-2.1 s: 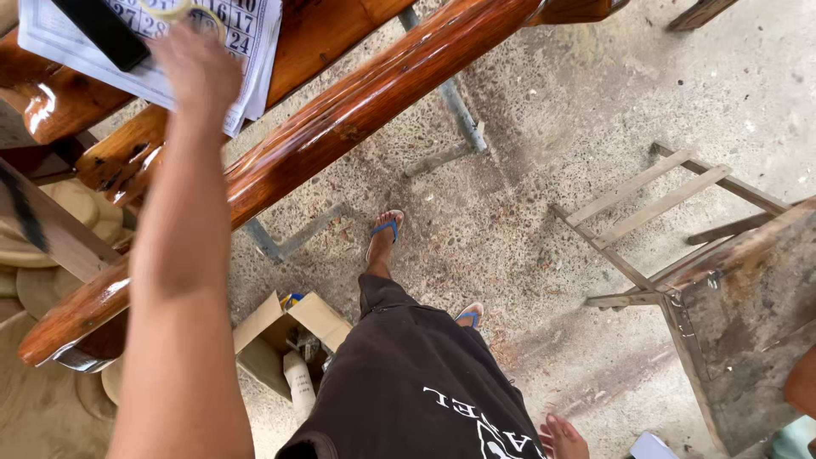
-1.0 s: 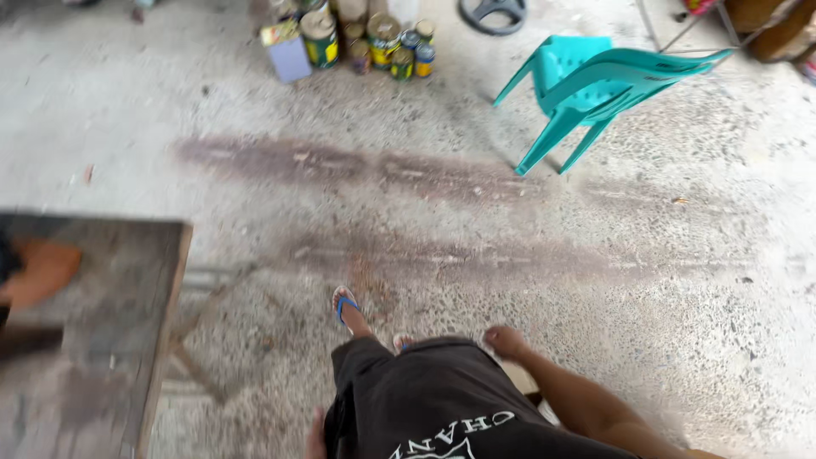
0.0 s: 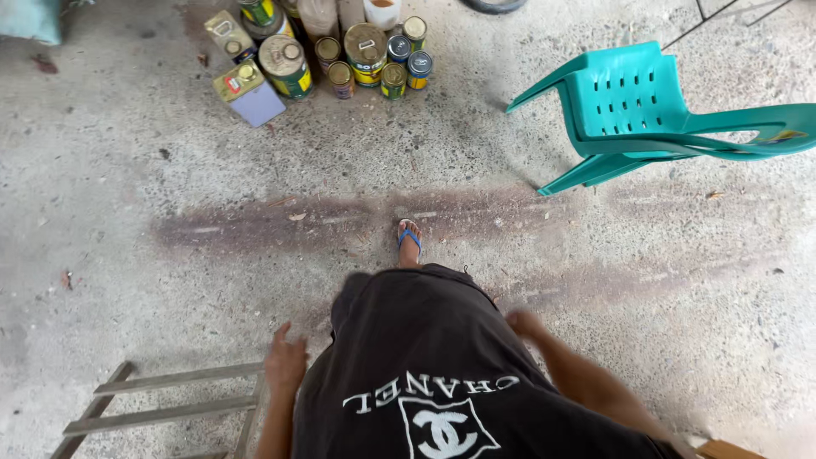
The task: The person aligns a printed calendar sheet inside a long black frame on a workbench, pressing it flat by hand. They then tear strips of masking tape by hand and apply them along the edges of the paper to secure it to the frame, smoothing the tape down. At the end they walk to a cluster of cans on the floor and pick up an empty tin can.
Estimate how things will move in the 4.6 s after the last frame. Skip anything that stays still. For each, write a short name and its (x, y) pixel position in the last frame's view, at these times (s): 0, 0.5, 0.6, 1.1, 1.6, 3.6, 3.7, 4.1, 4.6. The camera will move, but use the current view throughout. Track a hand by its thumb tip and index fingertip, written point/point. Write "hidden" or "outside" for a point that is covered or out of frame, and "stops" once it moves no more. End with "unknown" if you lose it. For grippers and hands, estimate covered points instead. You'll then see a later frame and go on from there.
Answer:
green and yellow tin can with gold rim: hidden hidden hidden hidden hidden hidden outside outside (411, 17)
round metal can lid: hidden hidden hidden hidden hidden hidden outside outside (421, 10)
left hand: (306, 322)/(292, 316) (322, 228)/(341, 235) (306, 187)/(331, 196) (275, 67)/(276, 82) (363, 230)/(362, 245) unknown
right hand: (486, 308)/(489, 316) (402, 87)/(407, 88) (390, 113)/(397, 115) outside outside (432, 54)/(448, 66) (415, 35)/(428, 45) outside (421, 44)/outside

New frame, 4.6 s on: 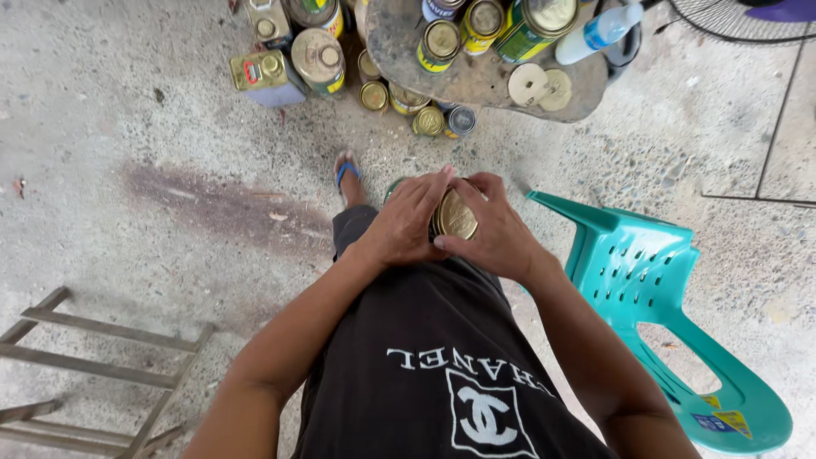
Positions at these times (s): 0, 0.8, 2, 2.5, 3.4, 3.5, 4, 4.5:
green and yellow tin can with gold rim: (444, 213) (452, 227) (450, 205) (363, 210) (53, 176) (20, 147) outside outside
round metal can lid: (456, 213) (462, 226) (564, 222) (506, 168) (390, 14) (388, 16) outside hidden
left hand: (452, 245)/(453, 161) (445, 271)/(470, 171) (453, 249)/(428, 171) (393, 250)/(329, 170) (140, 209)/outside (125, 183)/outside outside outside
right hand: (441, 244)/(454, 176) (440, 255)/(460, 185) (608, 248)/(593, 171) (552, 152)/(510, 126) (421, 17)/(410, 25) (420, 27)/(405, 41) (274, 31)/(279, 48) (82, 61)/(125, 58)

